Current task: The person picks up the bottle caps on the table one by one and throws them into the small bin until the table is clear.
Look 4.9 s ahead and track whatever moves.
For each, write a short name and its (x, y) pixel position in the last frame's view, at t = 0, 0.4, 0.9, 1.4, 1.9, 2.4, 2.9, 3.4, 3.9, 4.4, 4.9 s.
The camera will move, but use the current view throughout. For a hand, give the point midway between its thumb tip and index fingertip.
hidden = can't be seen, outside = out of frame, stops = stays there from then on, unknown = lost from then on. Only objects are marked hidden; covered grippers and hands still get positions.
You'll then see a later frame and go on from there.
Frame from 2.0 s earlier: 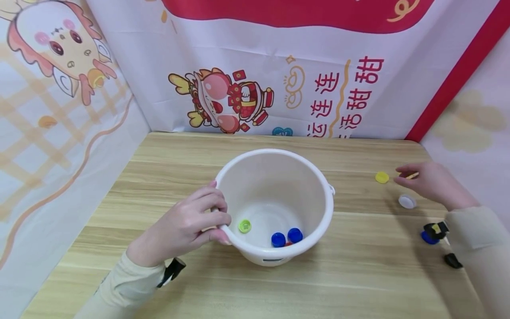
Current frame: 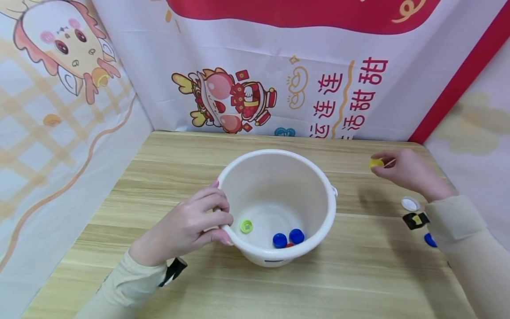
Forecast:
yellow bottle cap: (376, 163) (370, 154) (357, 150) (340, 162) (318, 173) (307, 180) (306, 182) (304, 183) (303, 184) (299, 182) (270, 206)
right hand: (365, 165) (360, 155) (348, 153) (330, 163) (310, 175) (299, 184) (297, 185) (295, 186) (293, 186) (291, 185) (288, 185)

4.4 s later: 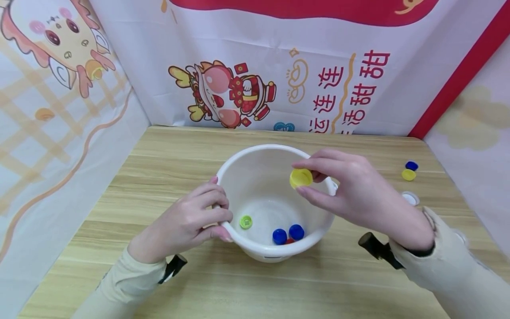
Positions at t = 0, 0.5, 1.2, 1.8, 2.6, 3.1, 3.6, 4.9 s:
yellow bottle cap: (300, 178) (270, 204) stops
white bottle cap: (461, 237) (461, 237) (461, 237) (461, 237) (461, 237) hidden hidden (376, 172)
right hand: (292, 182) (289, 182) (382, 163) (438, 211) (452, 228) unknown

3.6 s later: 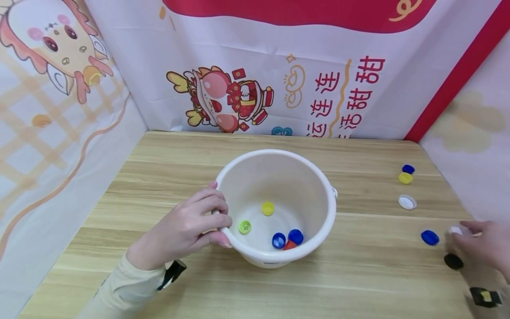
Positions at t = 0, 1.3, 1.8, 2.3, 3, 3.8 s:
white bottle cap: hidden (372, 177) (335, 180) (307, 190) (292, 193) (256, 241)

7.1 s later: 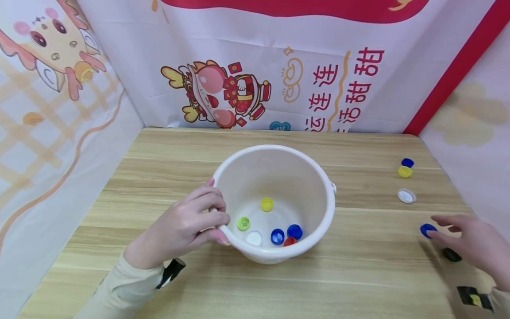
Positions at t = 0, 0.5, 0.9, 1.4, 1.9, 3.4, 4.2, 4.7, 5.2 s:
blue bottle cap: (429, 230) (429, 230) (429, 229) (429, 229) (429, 229) (331, 162) (275, 222) stops
right hand: (426, 226) (423, 228) (422, 229) (422, 229) (422, 228) (321, 166) (280, 170) (304, 164) (348, 164)

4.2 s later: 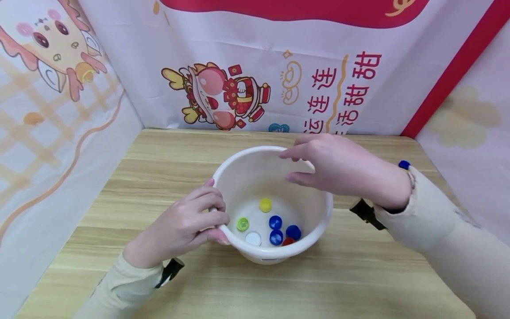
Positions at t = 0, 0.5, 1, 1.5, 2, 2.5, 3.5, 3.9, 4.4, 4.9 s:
black bottle cap: (447, 254) (447, 254) (447, 254) (447, 254) (447, 254) (447, 254) (445, 248) (439, 239) (408, 209) (359, 182)
right hand: (280, 171) (304, 165) (346, 165) (392, 183) (422, 207) (432, 245) (432, 247) (423, 236) (393, 208) (346, 184)

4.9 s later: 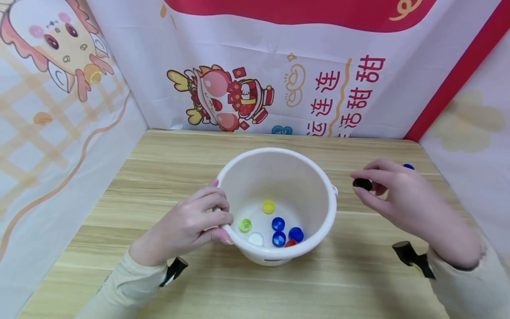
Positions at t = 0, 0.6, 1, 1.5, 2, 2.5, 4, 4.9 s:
black bottle cap: (363, 184) (306, 177) (280, 181) (261, 219) stops
white bottle cap: (405, 199) (405, 199) (405, 199) (405, 199) (405, 199) (405, 199) (408, 201) (391, 181)
right hand: (349, 186) (294, 179) (269, 187) (272, 188) (352, 170) (408, 190) (399, 199) (381, 183)

